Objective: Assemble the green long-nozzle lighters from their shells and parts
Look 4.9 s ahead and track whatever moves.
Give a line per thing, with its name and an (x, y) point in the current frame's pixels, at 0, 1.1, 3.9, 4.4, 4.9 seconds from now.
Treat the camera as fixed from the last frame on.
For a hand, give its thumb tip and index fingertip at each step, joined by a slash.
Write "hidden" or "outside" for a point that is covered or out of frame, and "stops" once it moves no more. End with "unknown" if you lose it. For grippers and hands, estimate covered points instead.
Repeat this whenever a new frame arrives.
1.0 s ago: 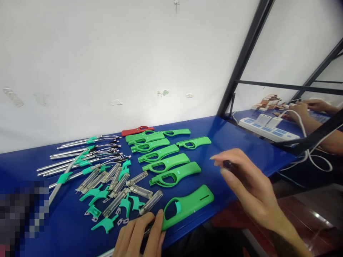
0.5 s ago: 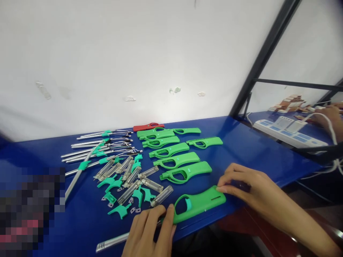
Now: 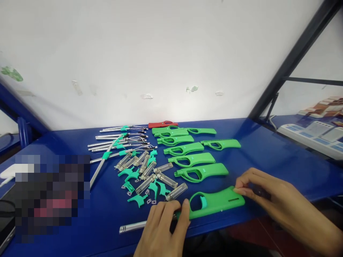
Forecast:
green lighter body with long metal nozzle: (200, 207) (200, 207) (202, 218) (201, 216) (199, 218)
green lighter shell cover: (217, 202) (214, 202) (219, 212) (216, 211) (210, 216)
teal plastic trigger: (204, 202) (203, 202) (213, 213) (212, 215) hidden
small dark-handled screwdriver: (258, 190) (235, 174) (251, 202) (244, 204) (227, 208)
left hand: (174, 219)/(188, 201) (175, 215)/(188, 200) (180, 225)/(185, 209) unknown
right hand: (235, 189)/(240, 193) (212, 171)/(212, 179) (229, 236)/(219, 202) (221, 222)/(214, 197) (198, 232)/(202, 213)

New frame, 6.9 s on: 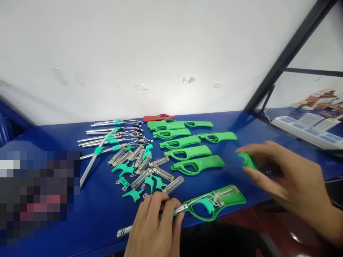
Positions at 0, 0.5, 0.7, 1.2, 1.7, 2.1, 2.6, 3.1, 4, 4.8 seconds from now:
green lighter body with long metal nozzle: hidden hidden hidden (204, 206) (203, 205) (204, 204) (198, 202) (198, 202) (206, 205) (206, 202)
green lighter shell cover: (253, 161) (245, 160) (251, 159) stops
teal plastic trigger: hidden hidden hidden (205, 203) (204, 201) (204, 201) (177, 186) (142, 172) stops
clear plastic fuel tank: hidden hidden hidden (224, 194) (223, 193) (222, 193) (222, 193) (222, 193) (221, 190) (237, 175)
small dark-handled screwdriver: (271, 170) (263, 170) (271, 193) (258, 205) (256, 204) (256, 204) (255, 203) (254, 205) (251, 206) (267, 194)
right hand: (242, 164)/(236, 156) (243, 166)/(237, 157) (242, 183)/(237, 179) (230, 196)/(221, 191) (229, 196)/(220, 190) (229, 194)/(220, 190) (229, 194)/(221, 190) (230, 195)/(218, 188) (233, 191)/(220, 184) (250, 181)/(236, 175)

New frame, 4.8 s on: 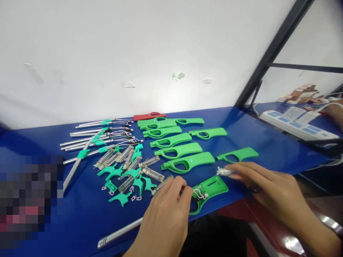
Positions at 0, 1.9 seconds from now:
green lighter body with long metal nozzle: (196, 200) (189, 200)
clear plastic fuel tank: (226, 171) (148, 156)
left hand: (180, 196)/(191, 200) (91, 200)/(103, 209)
right hand: (239, 176)/(225, 171) (159, 143)/(149, 153)

